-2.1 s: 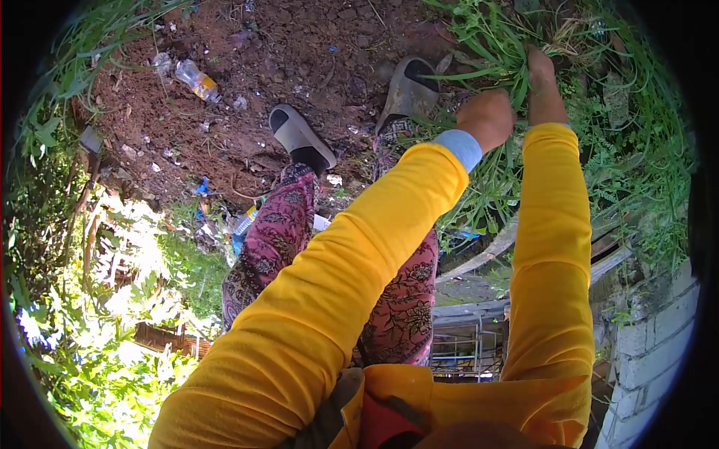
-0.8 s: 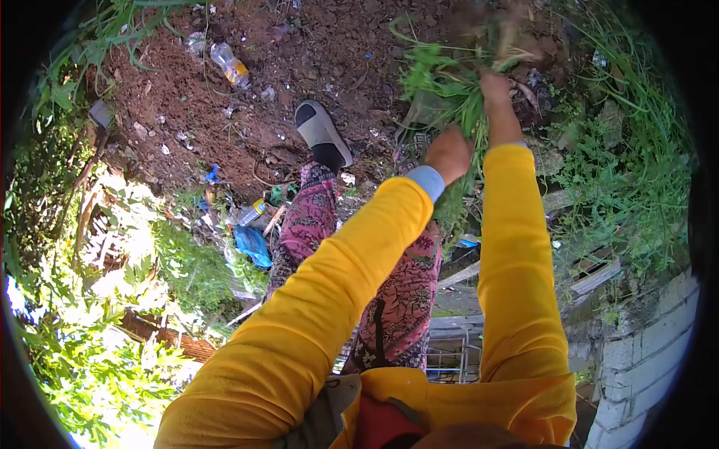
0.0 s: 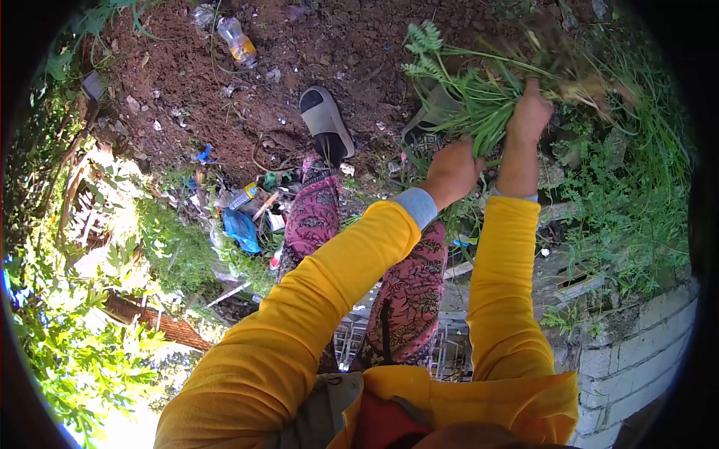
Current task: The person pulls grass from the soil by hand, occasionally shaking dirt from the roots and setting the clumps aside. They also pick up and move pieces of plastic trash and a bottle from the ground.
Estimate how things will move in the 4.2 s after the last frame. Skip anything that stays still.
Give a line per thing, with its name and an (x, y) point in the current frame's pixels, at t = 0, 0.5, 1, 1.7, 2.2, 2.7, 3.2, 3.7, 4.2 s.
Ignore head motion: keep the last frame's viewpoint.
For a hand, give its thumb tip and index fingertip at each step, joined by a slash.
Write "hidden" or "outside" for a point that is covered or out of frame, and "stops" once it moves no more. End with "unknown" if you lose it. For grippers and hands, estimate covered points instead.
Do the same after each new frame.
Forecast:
leafy weed clump with roots: (500, 95) (481, 108) (558, 199) (557, 139) (561, 157) (545, 121) (522, 173) (575, 190) (524, 199)
left hand: (480, 160)/(468, 145) (474, 166)/(466, 158) (546, 232)/(535, 188) (464, 146)/(456, 124) (500, 169)/(490, 145) (529, 162)/(510, 133) (495, 227)/(487, 218) (549, 250)/(545, 215) (485, 195)/(471, 156)
right hand: (537, 73)/(529, 78) (492, 83)/(494, 90) (575, 178)/(579, 178) (559, 124)/(573, 120) (565, 136)/(571, 140) (565, 112)/(556, 111) (537, 166)/(528, 164) (602, 174)/(599, 171) (529, 189)/(534, 191)

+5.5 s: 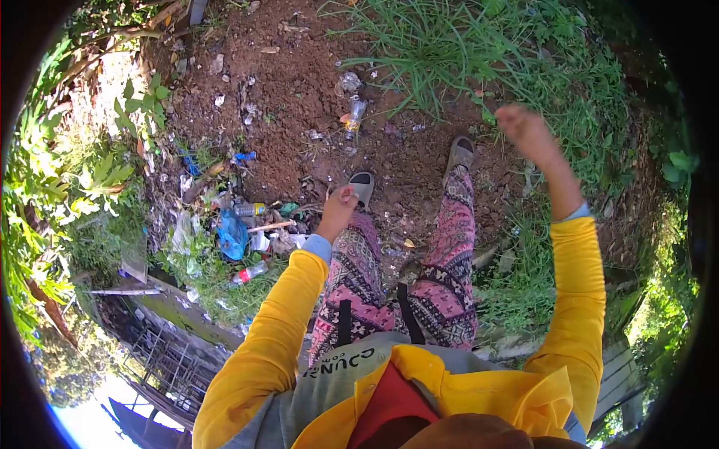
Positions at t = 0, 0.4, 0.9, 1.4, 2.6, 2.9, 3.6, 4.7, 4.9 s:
long grass clump with root ball: (433, 56) (433, 56) (433, 56) (433, 56) (459, 62) (464, 67) (469, 75) (454, 87) (448, 85)
left hand: (356, 197)/(351, 188) (370, 201)/(364, 200) (394, 164)/(392, 161) (387, 142)/(385, 140) (451, 91)/(451, 90) (439, 80)/(440, 83) (454, 70)/(452, 73) (440, 76)/(445, 81) (438, 76)/(442, 82)
right hand: (506, 122)/(502, 113) (467, 179)/(464, 175) (447, 142)/(444, 141) (404, 88)/(398, 87) (437, 53)/(437, 50) (434, 59)/(439, 52) (409, 67)/(402, 55) (424, 70)/(428, 72) (423, 69)/(427, 74)

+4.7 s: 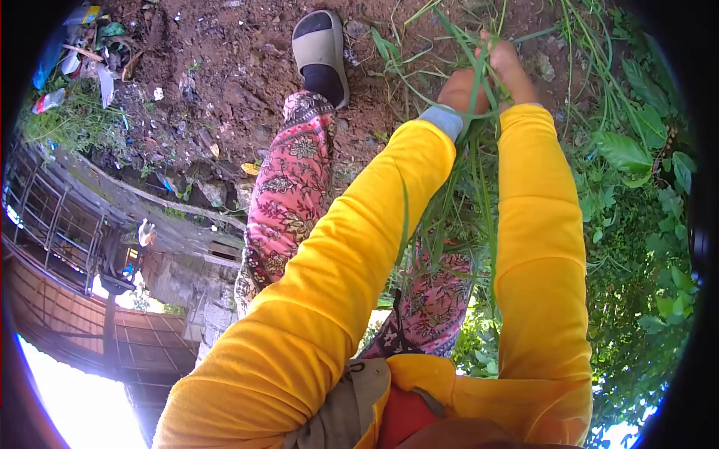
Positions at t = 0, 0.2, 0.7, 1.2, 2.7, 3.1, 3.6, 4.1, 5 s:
long grass clump with root ball: (474, 101) (472, 90) (466, 83) (464, 154) (435, 22) (425, 29) (409, 26) (411, 24) (620, 309)
left hand: (492, 86)/(483, 91) (489, 80)/(478, 83) (486, 85)/(476, 85) (452, 166)/(441, 168) (437, 120)/(411, 73) (406, 116)/(383, 72) (394, 111)/(376, 68) (383, 105)/(363, 64) (427, 95)/(404, 59)
right hand: (479, 31)/(477, 37) (480, 30)/(475, 38) (484, 29)/(474, 39) (475, 92)/(465, 98) (429, 28)/(441, 34) (410, 34)/(423, 45) (403, 25)/(415, 35) (400, 23)/(415, 33) (673, 307)/(678, 304)

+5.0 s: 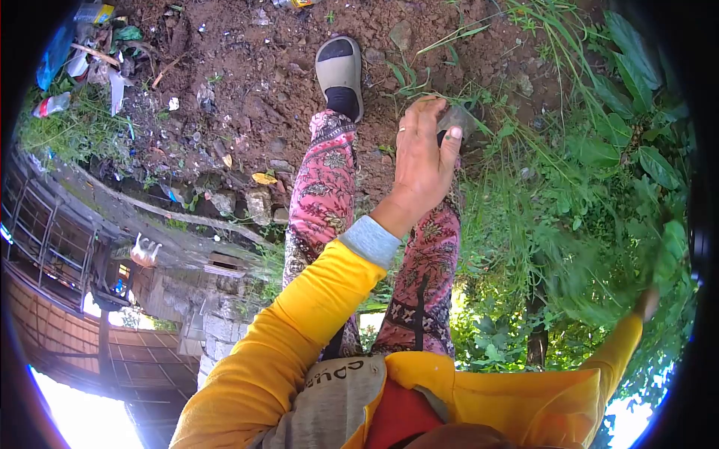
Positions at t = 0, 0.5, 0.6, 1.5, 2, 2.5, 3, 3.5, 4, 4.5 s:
thin grass sprig: hidden hidden hidden (396, 83) (400, 72) (407, 77) (414, 75) (419, 66) (425, 63) (434, 64)
left hand: (457, 131)/(441, 105) (433, 165)/(433, 153) (425, 166)/(423, 155) (417, 100)/(418, 113) (418, 91)/(419, 106) (434, 84)/(434, 100) (449, 86)/(447, 102) (454, 88)/(452, 103) (455, 87)/(455, 102) (463, 94)/(457, 108)
right hand: (650, 273)/(655, 270) (480, 127)/(477, 112) (431, 102)/(430, 89) (413, 120)/(412, 122) (471, 84)/(483, 92) (511, 84)/(508, 85) (494, 95)/(502, 96) (492, 96)/(496, 99) (493, 101)/(495, 109) (507, 100)/(508, 105)

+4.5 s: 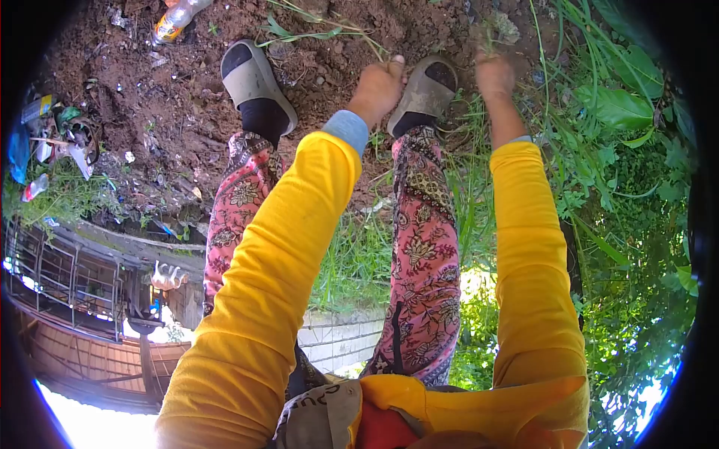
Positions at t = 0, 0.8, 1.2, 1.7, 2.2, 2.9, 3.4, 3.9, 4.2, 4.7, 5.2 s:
thin grass sprig: (346, 30) (347, 33) (354, 31) (355, 27) (368, 10) outside hidden hidden hidden hidden hidden
grass bunch with dry roots: (481, 90) (484, 109) (512, 104) (502, 90) (493, 100) (483, 53) outside outside stops
left hand: (401, 58)/(400, 80) (405, 64)/(402, 85) (412, 68)/(407, 91) (408, 62)/(406, 84) (431, 59)/(411, 74) outside outside outside outside outside outside
right hand: (481, 52)/(487, 59) (487, 77)/(489, 82) (520, 87)/(518, 95) (515, 66)/(518, 76) (507, 78)/(514, 90) (472, 44)/(484, 34) unknown

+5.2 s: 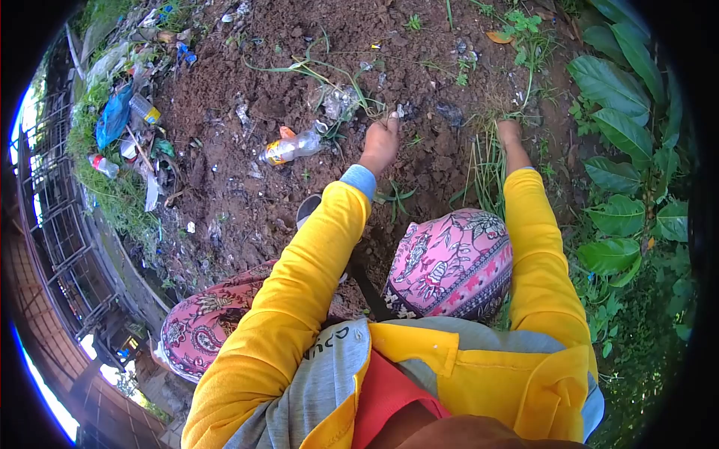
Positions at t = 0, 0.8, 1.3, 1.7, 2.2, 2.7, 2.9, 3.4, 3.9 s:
thin grass sprig: (331, 79) (393, 66) (347, 83) (367, 71) (373, 77) (386, 74) (386, 70) (381, 77) (374, 71)
grass bunch with dry roots: (491, 152) (494, 202) (481, 158) (479, 161) (509, 156) (501, 168) (513, 178) (520, 167) (514, 181)
left hand: (396, 115)/(398, 133) (454, 114)/(448, 131) (417, 106)/(418, 125) (436, 106)/(431, 124) (447, 108)/(444, 126) (463, 127)/(449, 134) stops
right hand: (496, 117)/(501, 122) (485, 197)/(491, 195) (486, 140)/(484, 130) (486, 146)/(484, 145) (525, 138)/(524, 137) (516, 161)/(516, 160) (534, 163)/(532, 162) (539, 154)/(539, 154) (533, 170)/(537, 172)

